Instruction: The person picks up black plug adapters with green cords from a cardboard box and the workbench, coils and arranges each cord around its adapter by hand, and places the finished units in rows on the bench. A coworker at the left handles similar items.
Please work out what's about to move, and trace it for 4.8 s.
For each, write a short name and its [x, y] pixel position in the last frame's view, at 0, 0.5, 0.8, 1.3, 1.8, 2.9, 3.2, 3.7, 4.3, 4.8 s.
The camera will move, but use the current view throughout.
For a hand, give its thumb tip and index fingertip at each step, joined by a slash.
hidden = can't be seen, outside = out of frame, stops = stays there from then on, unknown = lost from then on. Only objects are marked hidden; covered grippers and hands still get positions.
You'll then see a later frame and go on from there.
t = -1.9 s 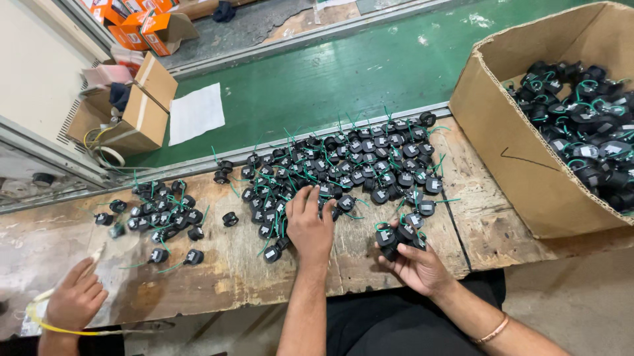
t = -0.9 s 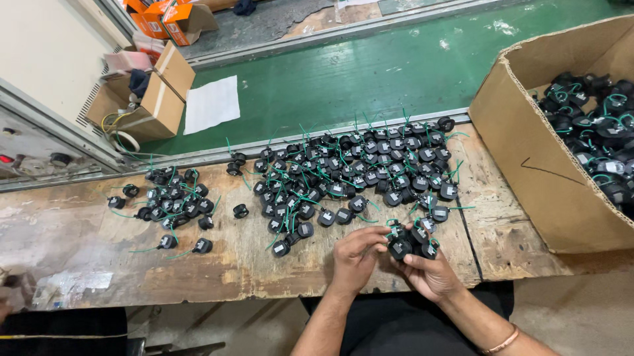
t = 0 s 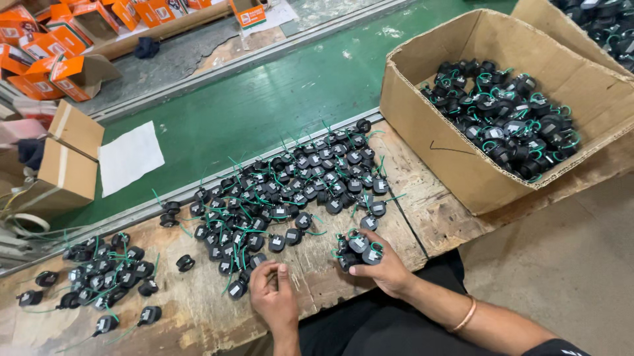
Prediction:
bunch of black adapters with green cords: [358, 249] [572, 141] hidden hidden hidden hidden hidden hidden hidden hidden
black adapter with green cord: [276, 242] [276, 242] [291, 243] [287, 251] [335, 268] [349, 261] hidden hidden hidden hidden
black adapter with green cord: [293, 236] [293, 236] [293, 236] [293, 236] [293, 236] [314, 259] [340, 268] [342, 264] [346, 258] [349, 265]
left hand: [284, 266]/[279, 267] [313, 257]/[280, 237] [311, 250]/[283, 237] [286, 250]/[271, 243] [328, 259]/[327, 254] [340, 262]/[317, 259] [338, 254]/[324, 248] [342, 258]/[332, 256] [310, 231]/[314, 216] [307, 232]/[288, 220]
right hand: [349, 271]/[347, 232] [529, 150]/[566, 125] [511, 146]/[541, 117] [336, 276]/[325, 255] [337, 287]/[333, 271] [343, 275]/[330, 244] [343, 282]/[330, 253] [346, 270]/[340, 252] [346, 267]/[341, 244] [341, 269]/[337, 262]

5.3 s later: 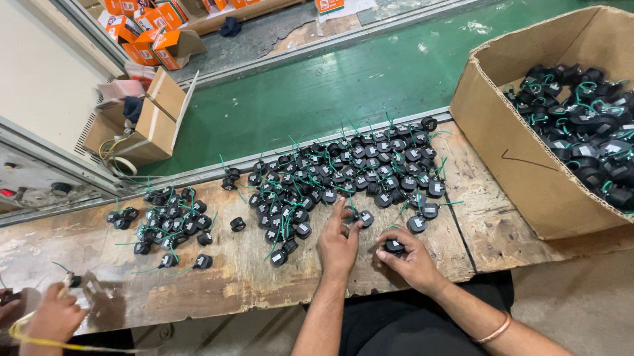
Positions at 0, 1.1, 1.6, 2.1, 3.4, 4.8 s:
black adapter with green cord: [349, 214] [381, 257] [405, 253] [405, 262] [403, 265] hidden
black adapter with green cord: [365, 219] [365, 219] [365, 219] [349, 212] [375, 261] hidden
left hand: [359, 226]/[343, 202] [375, 262]/[369, 252] [329, 225]/[317, 221] [347, 221]/[338, 210] [372, 274]/[368, 261] [309, 243]/[283, 217]
right hand: [377, 252]/[375, 242] [377, 271]/[375, 250] [378, 264]/[389, 251] [380, 269]/[375, 245] [381, 283]/[376, 262] unknown

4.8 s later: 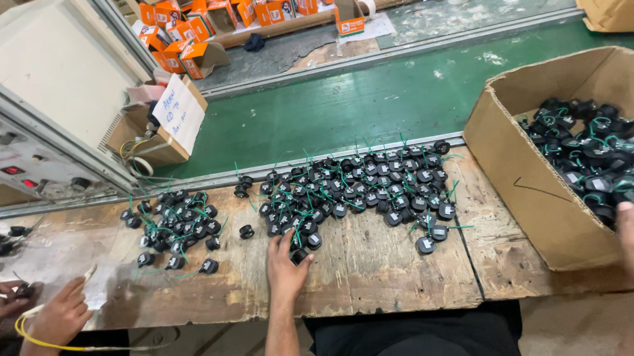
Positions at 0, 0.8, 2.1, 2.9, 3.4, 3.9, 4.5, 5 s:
black adapter with green cord: [298, 256] [312, 275] [380, 295] [382, 289] hidden hidden hidden hidden
black adapter with green cord: hidden [327, 268] [325, 269] [368, 273] [378, 298] [379, 295] [385, 288] [385, 289]
black adapter with green cord: hidden [303, 259] [309, 264] [309, 264] [309, 264] [309, 264] [301, 267] [295, 270]
left hand: [314, 256]/[290, 227] [294, 260]/[291, 252] [328, 278]/[312, 279] [378, 283]/[360, 270] [366, 275]/[372, 263] [371, 287]/[361, 287] [313, 273]/[316, 258] [301, 263]/[287, 246]

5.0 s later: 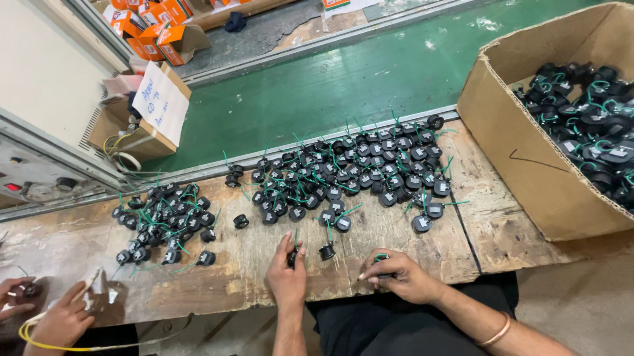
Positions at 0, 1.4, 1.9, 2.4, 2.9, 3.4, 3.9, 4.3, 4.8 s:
black adapter with green cord: [293, 257] [370, 287] [397, 272] [396, 274] [391, 283] [392, 278] [414, 250] [410, 253] [406, 266]
black adapter with green cord: [327, 251] [327, 251] [319, 253] [378, 268] [373, 278] [374, 273] [398, 242] [394, 241] [391, 250]
black adapter with green cord: [327, 218] [327, 218] [327, 218] [327, 218] [327, 218] [327, 218] [322, 230] [378, 262] [378, 268]
left hand: [300, 249]/[284, 233] [367, 282]/[352, 279] [335, 249]/[323, 238] [374, 264]/[375, 258] [376, 280]/[362, 274] [375, 267]/[361, 262] [317, 227]/[315, 220] [366, 248]/[369, 241] [376, 258]/[360, 255]
right hand: [370, 281]/[360, 277] [373, 302]/[366, 276] [374, 294]/[383, 275] [369, 296]/[364, 264] [370, 298]/[367, 275] [372, 293]/[369, 272] [400, 257]/[381, 241] [386, 266]/[374, 242] [380, 279]/[379, 250]

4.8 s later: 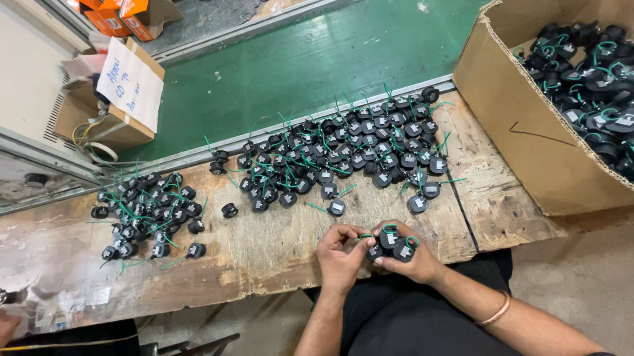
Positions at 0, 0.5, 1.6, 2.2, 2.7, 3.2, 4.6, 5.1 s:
black adapter with green cord: [404, 251] [403, 247] [416, 224] [405, 230] [400, 242] [403, 242] hidden hidden
black adapter with green cord: [389, 239] [389, 233] [400, 213] [392, 217] [382, 232] [385, 232] hidden hidden
black adapter with green cord: [374, 251] [376, 245] [384, 223] [373, 225] [368, 241] hidden hidden hidden
black adapter with green cord: [337, 208] [337, 208] [328, 212] [381, 238] [373, 257] [373, 255] hidden hidden
left hand: [372, 240]/[355, 238] [375, 235]/[365, 237] [334, 222]/[321, 209] [368, 226]/[357, 214] [358, 227]/[349, 209] [347, 238]/[351, 231] [308, 242]/[303, 234] [305, 232]/[301, 226]
right hand: [376, 261]/[375, 232] [374, 256]/[374, 227] [397, 221]/[384, 202] [386, 238]/[372, 209] [379, 261]/[364, 228] [383, 258]/[368, 231] [556, 204]/[567, 159] unknown

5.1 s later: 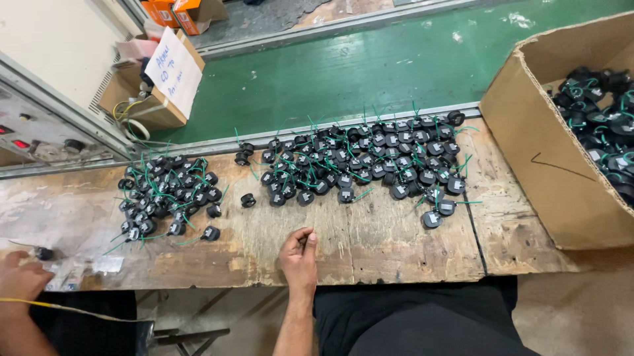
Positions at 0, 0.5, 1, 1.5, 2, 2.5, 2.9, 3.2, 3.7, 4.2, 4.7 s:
black adapter with green cord: [346, 196] [346, 196] [347, 215] [385, 256] [385, 261] [390, 263] [392, 262] hidden hidden hidden hidden
black adapter with green cord: hidden hidden hidden [278, 199] [278, 199] [278, 199] [312, 229] [389, 254] [388, 263] [389, 259] [378, 270]
cluster of black adapters with green cords: [168, 195] [168, 195] [168, 195] [168, 195] [168, 195] [168, 195] [168, 195] [168, 195] [168, 195] [168, 195] [242, 201]
left hand: [314, 233]/[311, 227] [311, 228]/[306, 221] [353, 221]/[349, 207] [374, 247]/[375, 240] [384, 257]/[372, 251] [291, 202]/[273, 195] [319, 226]/[316, 219] [383, 241]/[383, 235] [388, 250]/[378, 246] [176, 178]/[135, 170] [264, 179]/[241, 168]

